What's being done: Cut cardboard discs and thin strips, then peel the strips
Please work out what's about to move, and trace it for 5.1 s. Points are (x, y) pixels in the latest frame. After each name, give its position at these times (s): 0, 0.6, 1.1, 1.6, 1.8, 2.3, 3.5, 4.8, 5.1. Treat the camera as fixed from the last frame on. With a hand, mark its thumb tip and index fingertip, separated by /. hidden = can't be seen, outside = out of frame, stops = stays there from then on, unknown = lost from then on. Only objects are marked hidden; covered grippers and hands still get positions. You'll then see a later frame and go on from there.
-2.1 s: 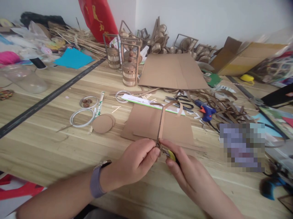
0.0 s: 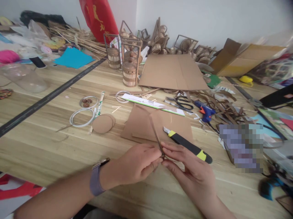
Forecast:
thin corrugated cardboard strip: (158, 141) (159, 144) (163, 141) (162, 143) (161, 143) (157, 138) (163, 140) (165, 142) (165, 146)
left hand: (161, 159)/(155, 170) (167, 165)/(162, 176) (165, 157)/(156, 172) (165, 164)/(155, 173) (164, 159)/(155, 169) (156, 149)/(157, 159) (157, 150)/(159, 158) (161, 154)/(158, 165) (165, 158)/(159, 169)
right hand: (163, 159)/(161, 153) (170, 159)/(166, 160) (168, 157)/(161, 156) (170, 157)/(167, 161) (169, 157)/(166, 159) (163, 154)/(158, 153) (162, 154)/(158, 152) (167, 155)/(163, 155) (176, 156)/(172, 158)

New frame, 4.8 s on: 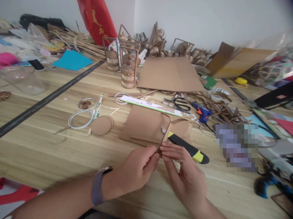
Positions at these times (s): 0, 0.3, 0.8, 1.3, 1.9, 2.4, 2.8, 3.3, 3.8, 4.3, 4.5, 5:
thin corrugated cardboard strip: (163, 142) (163, 146) (159, 143) (159, 146) (159, 143) (161, 147) (160, 146) (160, 149) (160, 148) (161, 150) (162, 152) (160, 149)
thin brown paper liner strip: hidden hidden hidden hidden hidden hidden hidden (188, 163) (190, 174) (199, 174) (198, 164) (193, 185)
left hand: (159, 154)/(156, 166) (162, 158)/(157, 169) (160, 152)/(155, 164) (161, 159)/(155, 169) (160, 151)/(158, 165) (158, 160)/(154, 170) (162, 154)/(155, 168) (163, 162)/(159, 171) (164, 158)/(155, 167) (162, 161)/(156, 171) (162, 164)/(156, 173) (161, 155)/(156, 166)
right hand: (165, 155)/(160, 155) (173, 156)/(169, 158) (163, 157)/(158, 155) (170, 158)/(167, 159) (163, 159)/(160, 156) (172, 157)/(168, 158) (166, 160)/(163, 158) (170, 158)/(168, 160) (170, 161)/(167, 163) (171, 159)/(168, 160) (175, 159)/(172, 161) (165, 159)/(161, 160)

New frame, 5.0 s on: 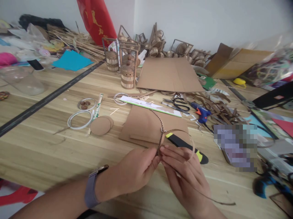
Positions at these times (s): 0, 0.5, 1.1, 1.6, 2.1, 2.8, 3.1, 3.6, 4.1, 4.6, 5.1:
thin corrugated cardboard strip: (159, 149) (161, 152) (161, 152) (159, 149) (162, 153) (163, 156) (161, 154) (163, 156) (171, 159) (155, 139) (155, 122)
thin brown paper liner strip: (192, 185) (195, 163) (198, 166) (199, 187) (205, 174) (203, 169) (202, 194) (209, 175) (256, 164) (208, 107) (175, 105)
left hand: (160, 155)/(156, 166) (162, 163)/(159, 172) (161, 161)/(159, 170) (160, 156)/(155, 168) (163, 163)/(157, 173) (163, 164)/(160, 173) (162, 159)/(158, 170) (164, 163)/(156, 174) (167, 168)/(155, 176) (136, 141)/(128, 149) (143, 144)/(143, 142)
right hand: (165, 159)/(160, 161) (173, 159)/(171, 159) (172, 159)/(169, 160) (166, 161)/(164, 161) (174, 163)/(173, 163) (176, 160)/(177, 163) (166, 166)/(166, 167) (177, 160)/(177, 164) (194, 150)/(181, 149) (187, 131)/(186, 132) (171, 123)/(170, 110)

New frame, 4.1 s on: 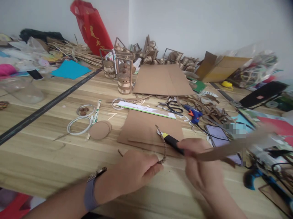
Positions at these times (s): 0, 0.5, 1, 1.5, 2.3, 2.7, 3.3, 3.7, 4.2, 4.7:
black and yellow utility knife: (175, 143) (175, 143) (175, 143) (177, 137) (184, 136) stops
thin corrugated cardboard strip: (164, 156) (150, 139) (149, 123) stops
straight thin cardboard strip: (160, 147) (160, 147) (160, 147) (162, 148) (180, 124) (168, 134) (142, 123) (140, 123) (152, 127) (151, 130)
thin brown paper liner strip: (224, 150) (193, 108) (168, 108) (164, 112) stops
left hand: (162, 165)/(152, 175) (133, 143)/(126, 151) (141, 146)/(140, 144) (133, 148)/(133, 151) (160, 152)/(152, 154) (162, 159)/(159, 165) (155, 141)/(148, 147) (155, 142)/(149, 147) (157, 144)/(153, 153) (149, 155)/(144, 163)
right hand: (183, 146)/(173, 147) (178, 130)/(179, 132) (165, 125)/(164, 113) (176, 139)/(171, 134) (155, 143)/(154, 142) (164, 142)/(156, 135) (158, 153)/(152, 153) (158, 153)/(153, 154) (157, 154)/(155, 161) (156, 151)/(154, 154)

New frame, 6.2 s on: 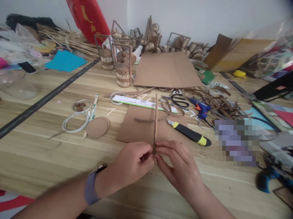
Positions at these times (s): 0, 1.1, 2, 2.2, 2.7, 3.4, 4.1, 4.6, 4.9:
straight thin cardboard strip: (156, 125) (160, 123) (160, 127) (162, 126) (163, 130) (167, 125) (158, 125) stops
left hand: (148, 155)/(143, 162) (152, 153)/(148, 163) (153, 153)/(149, 162) (154, 155)/(154, 163) (154, 156)/(148, 165) (153, 154)/(148, 163) (155, 155)/(153, 163) (158, 152)/(157, 160) (161, 150)/(156, 157)
right hand: (158, 154)/(155, 153) (160, 153)/(155, 154) (161, 152)/(158, 155) (158, 154)/(153, 156) (162, 155)/(159, 158) (158, 154)/(155, 154) (160, 152)/(157, 154) stops

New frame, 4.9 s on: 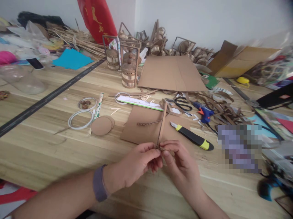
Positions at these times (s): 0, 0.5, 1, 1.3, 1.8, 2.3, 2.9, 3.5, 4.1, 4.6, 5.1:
black and yellow utility knife: (193, 137) (193, 137) (193, 137) (193, 137) (186, 133) (193, 148) (173, 155) (180, 152) (180, 141) (193, 148) (193, 148)
straight thin cardboard strip: (163, 127) (162, 126) (157, 128) (156, 137) (153, 133) (140, 123) (136, 118) (129, 120) (144, 125) (145, 125) (150, 128)
left hand: (166, 151)/(160, 158) (167, 153)/(161, 154) (166, 153)/(161, 157) (166, 145)/(160, 153) (160, 142)/(157, 139) (148, 130)/(146, 127) (154, 130)/(147, 129) (155, 131)/(147, 130) (156, 132)/(150, 133) (163, 138)/(155, 139) (161, 141)/(159, 146)
right hand: (164, 150)/(162, 154) (165, 149)/(163, 156) (169, 152)/(166, 157) (173, 159)/(167, 153) (184, 134)/(185, 127) (185, 145)/(183, 141) (172, 151)/(172, 157) (178, 148)/(175, 150) (176, 140)/(174, 130) (168, 152)/(166, 160) (163, 160)/(158, 161)

